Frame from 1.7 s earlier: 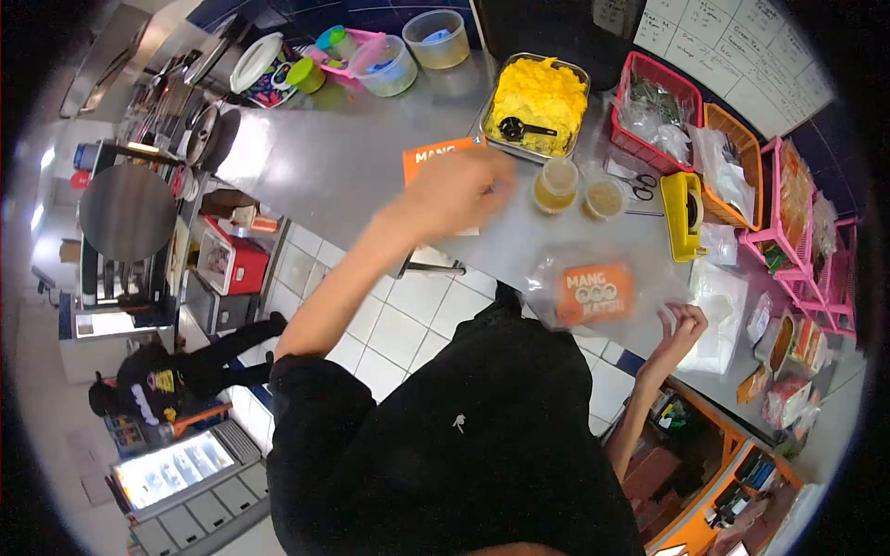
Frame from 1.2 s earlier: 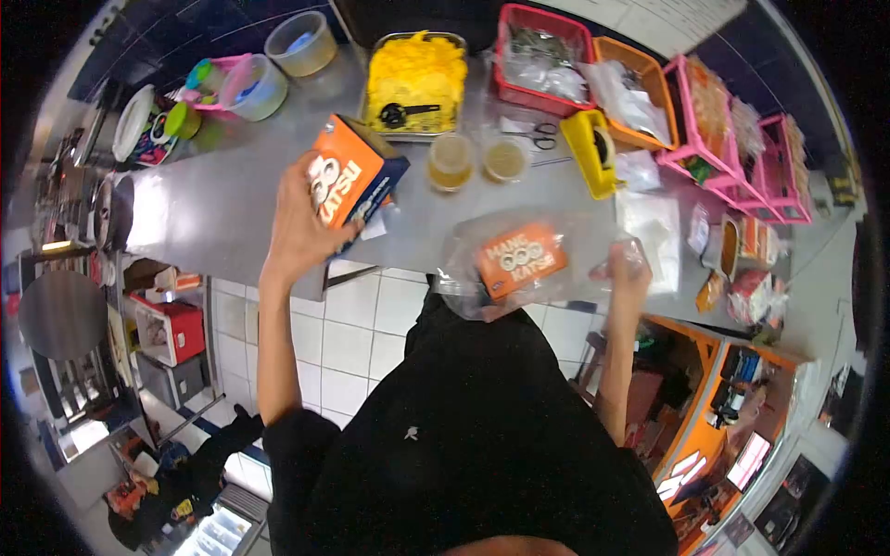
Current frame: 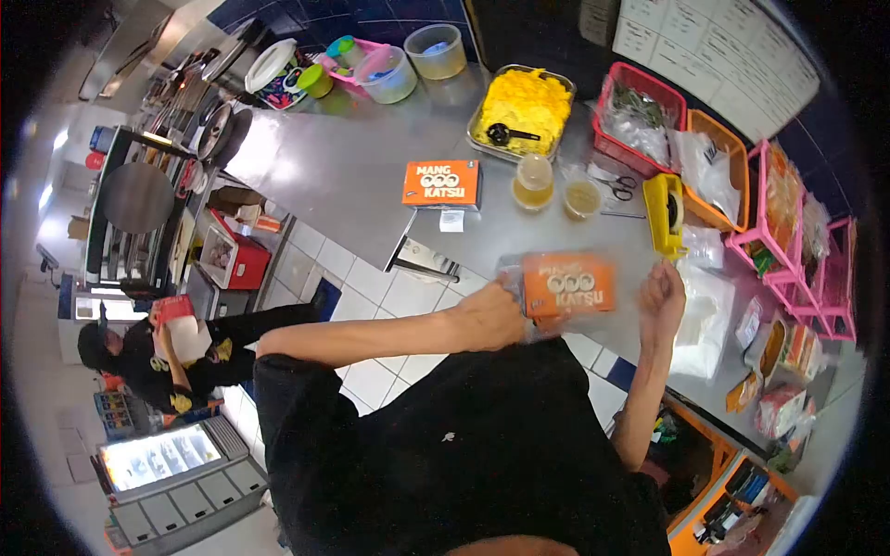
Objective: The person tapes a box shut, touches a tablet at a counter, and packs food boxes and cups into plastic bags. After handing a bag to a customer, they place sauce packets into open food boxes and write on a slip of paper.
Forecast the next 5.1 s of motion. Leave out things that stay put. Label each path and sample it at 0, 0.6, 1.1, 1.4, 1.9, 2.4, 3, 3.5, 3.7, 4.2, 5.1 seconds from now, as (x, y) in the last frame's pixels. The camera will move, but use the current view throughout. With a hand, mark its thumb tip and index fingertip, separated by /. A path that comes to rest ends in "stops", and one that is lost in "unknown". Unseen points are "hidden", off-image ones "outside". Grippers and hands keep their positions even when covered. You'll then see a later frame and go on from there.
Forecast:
orange and blue food box: (441, 183) (449, 178) (442, 174) (440, 177) (513, 138) (620, 281) (611, 288) (598, 278) (599, 287) (603, 295) (619, 295)
clear plastic carrier bag: (570, 289) (551, 284) (528, 254) stops
white barcode slip: (451, 221) (451, 221) (451, 217) (450, 225) (588, 309) (597, 307) (590, 286) (580, 279) (577, 277) (574, 283) (575, 289)
left hand: (515, 331)/(501, 313) (438, 209)/(448, 173) (437, 203)/(439, 170) (441, 206)/(436, 172) (518, 205)/(504, 139) (578, 283)/(590, 271) (590, 286)/(596, 263) (684, 228)/(677, 234) (674, 230)/(669, 238) (658, 256)/(654, 262) (602, 275)/(586, 267)
right hand: (670, 260)/(661, 278) (638, 275)/(628, 300) (443, 227)/(457, 218) (453, 220)/(467, 216) (588, 293)/(606, 256) (607, 313)/(628, 294) (572, 312)/(594, 292) (564, 326)/(591, 301) (563, 338)/(589, 303) (566, 326)/(589, 293) (568, 333)/(594, 296)

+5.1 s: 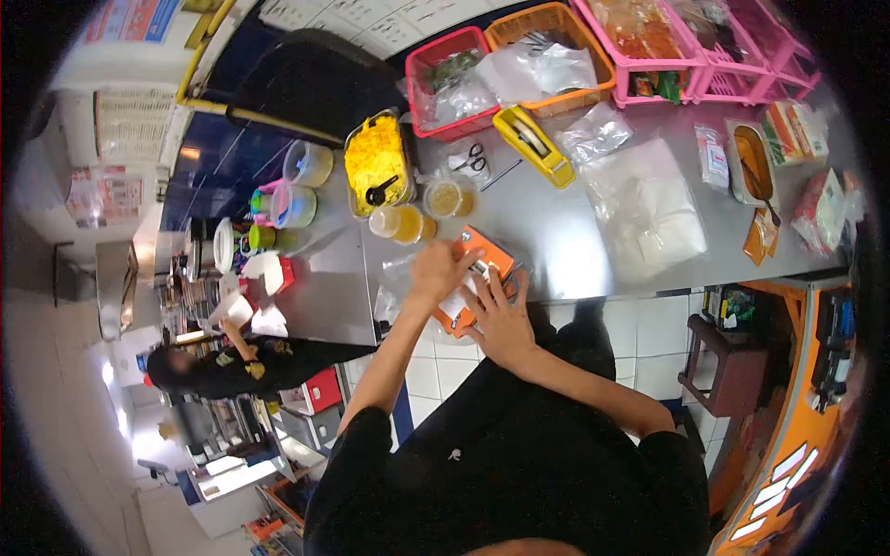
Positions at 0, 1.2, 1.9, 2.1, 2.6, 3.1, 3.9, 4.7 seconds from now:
orange and blue food box: (476, 275) (463, 277) (492, 270) (497, 272) (491, 276) (503, 266) (373, 263) (417, 281)
clear plastic carrier bag: (396, 285) (396, 285) (396, 285) (396, 285) (396, 285) (396, 285) (424, 344) (454, 302)
white barcode slip: (466, 285) (457, 283) (481, 275) (486, 277) (484, 281) (495, 268) hidden (410, 294)
left hand: (474, 260)/(457, 264) (556, 196)/(555, 200) (443, 307)/(434, 297) (441, 302)/(430, 304) (414, 324)/(404, 309) (451, 327)/(441, 288) (312, 328)/(274, 284) (406, 322)/(372, 281)
right hand: (463, 330)/(468, 286) (469, 323)/(465, 288) (461, 329)/(450, 305) (460, 325)/(448, 303) (457, 318)/(453, 305) (517, 259)/(522, 244) (417, 317)/(422, 289) (472, 304)/(482, 271)

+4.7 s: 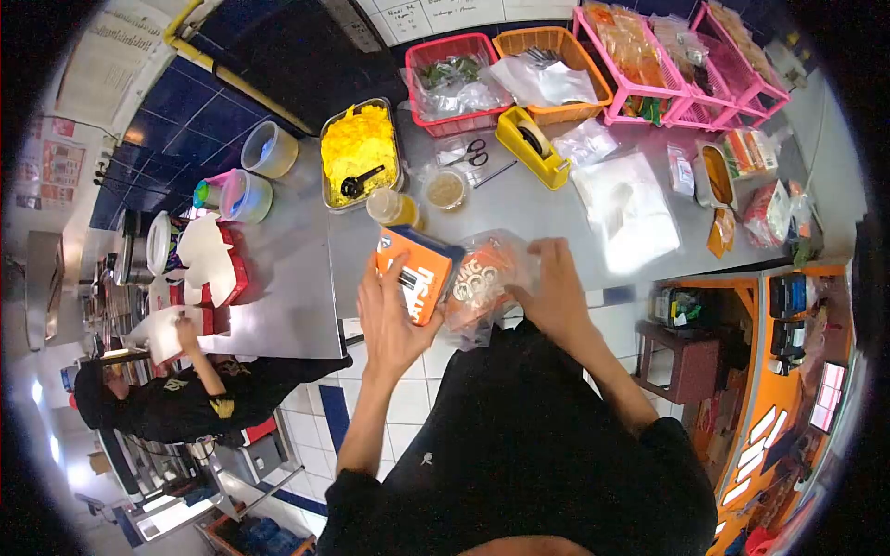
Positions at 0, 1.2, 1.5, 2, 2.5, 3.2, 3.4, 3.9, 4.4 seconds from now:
orange and blue food box: (417, 274) (468, 289) (476, 293) (493, 281) (486, 289) (531, 254) stops
clear plastic carrier bag: (487, 285) (479, 256) (465, 260) (469, 260) (491, 270) (543, 256) (539, 265) stops
white barcode slip: (413, 286) (473, 291) (483, 290) (501, 277) (481, 288) (533, 253) stops
left hand: (438, 308)/(408, 254) (463, 334)/(482, 285) (470, 342)/(490, 289) (485, 316)/(469, 259) (477, 278)/(475, 257) (534, 225)/(514, 228) (506, 85)/(496, 93) (532, 62)/(524, 69) (548, 69)/(548, 60)
right hand: (515, 283)/(532, 246) (490, 253)/(483, 257) (475, 243)/(475, 266) (547, 222)/(541, 242) (512, 253)/(516, 281) (643, 230)/(633, 249) (577, 99)/(583, 105) (550, 80)/(544, 81) (553, 75)/(553, 78)

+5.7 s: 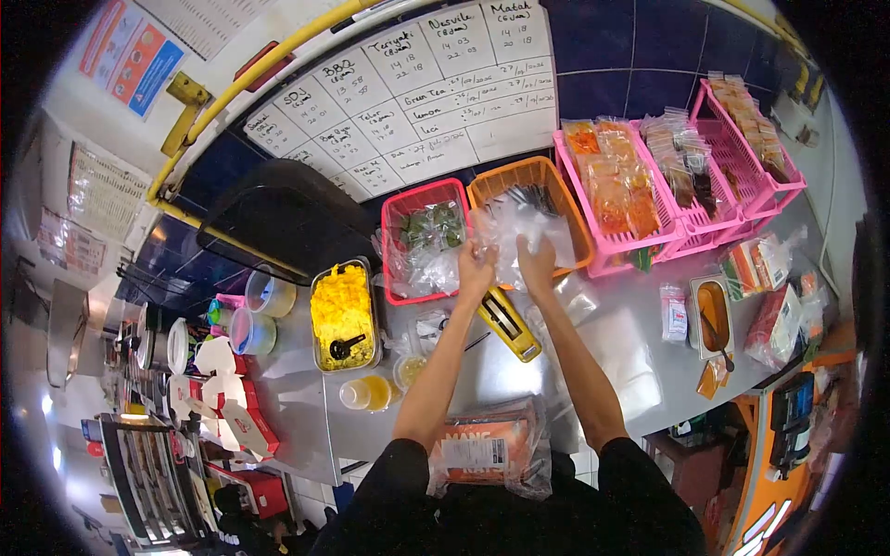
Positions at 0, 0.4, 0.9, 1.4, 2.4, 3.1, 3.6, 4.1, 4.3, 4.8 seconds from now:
clear plastic carrier bag: (498, 449) (498, 449) (498, 449) (498, 449) (498, 449) (498, 449) (498, 449) (483, 448) (490, 428) (492, 435)
thin clear plastic gloves: (503, 243) (437, 248) (449, 387) (545, 445) hidden hidden hidden hidden hidden hidden
bunch of wrapped black straws: hidden hidden hidden hidden hidden (542, 181) (468, 216) (322, 441) (377, 521) (492, 401)
left hand: (493, 244)/(487, 244) (395, 229)/(416, 221) (442, 409)/(440, 393) (549, 472)/(552, 462) (461, 345)/(471, 329) (525, 180)/(523, 168) (456, 177)/(482, 186) (343, 462)/(361, 446) (380, 542)/(391, 514) (480, 416)/(487, 406)
right hand: (517, 236)/(527, 230) (529, 230)/(528, 210) (470, 416)/(460, 381) (543, 460)/(542, 459) (521, 208)/(523, 199) (571, 144)/(554, 155) (584, 178)/(575, 193) (477, 440)/(506, 387) (474, 463)/(490, 435) (526, 431)/(515, 437)

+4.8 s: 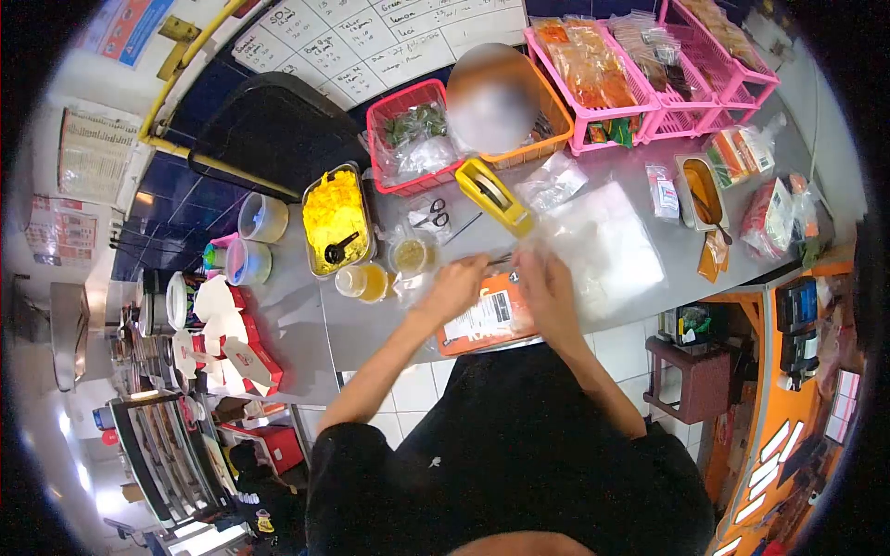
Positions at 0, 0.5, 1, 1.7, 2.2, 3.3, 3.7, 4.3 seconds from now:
orange and blue food box: (487, 316) (487, 316) (495, 310) (480, 321) (503, 328) stops
clear plastic carrier bag: (494, 299) (485, 309) (489, 318) (487, 323) (510, 331) stops
white barcode slip: (480, 317) (480, 317) (495, 311) (476, 322) (495, 330) stops
clear plastic carrier bag: hidden hidden hidden hidden (587, 245) (593, 266) (594, 260) (590, 267)
left hand: (479, 279)/(485, 267) (508, 271)/(516, 261) (493, 342)/(492, 280) (429, 381)/(399, 376) (400, 318)/(424, 302) (573, 247)/(568, 227) (574, 211)/(569, 216) (583, 228)/(581, 227)
right hand: (526, 252)/(515, 265) (547, 265)/(541, 284) (529, 298)/(532, 308) (552, 304)/(542, 307) (573, 274)/(561, 271) (596, 222)/(592, 225) (617, 224)/(614, 222) (589, 224)/(598, 211)

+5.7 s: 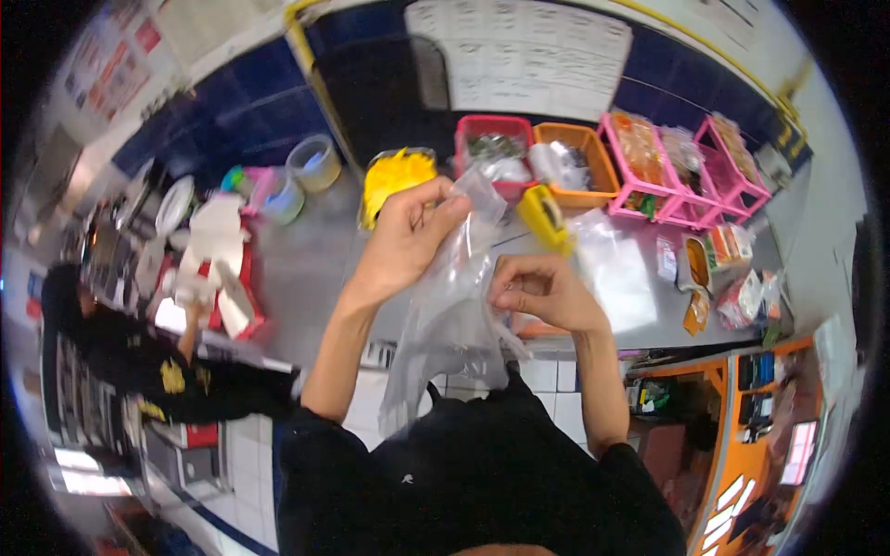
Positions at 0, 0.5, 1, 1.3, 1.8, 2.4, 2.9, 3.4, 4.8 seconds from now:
clear plastic carrier bag: (448, 313) (380, 384) (404, 391) (430, 415) (456, 456) (472, 457) (390, 370) (378, 305) (437, 268)
sealed cup of yellow drink: (423, 237) (423, 237) (423, 237) (423, 237) (423, 237) (423, 237) (424, 233) (373, 250) (424, 283)
left hand: (467, 200)/(464, 213) (385, 379)/(379, 375) (392, 378)/(388, 377) (397, 413)/(388, 425) (408, 449)/(409, 445) (436, 447)/(437, 432) (433, 250)/(413, 219) (370, 249)/(374, 227) (429, 260)/(431, 236)
right hand: (498, 308)/(496, 298) (386, 362)/(399, 367) (421, 386)/(418, 378) (509, 419)/(507, 417) (513, 442)/(509, 436) (510, 451)/(511, 445) (455, 353)/(447, 361) (444, 271)/(438, 280) (490, 244)/(482, 258)

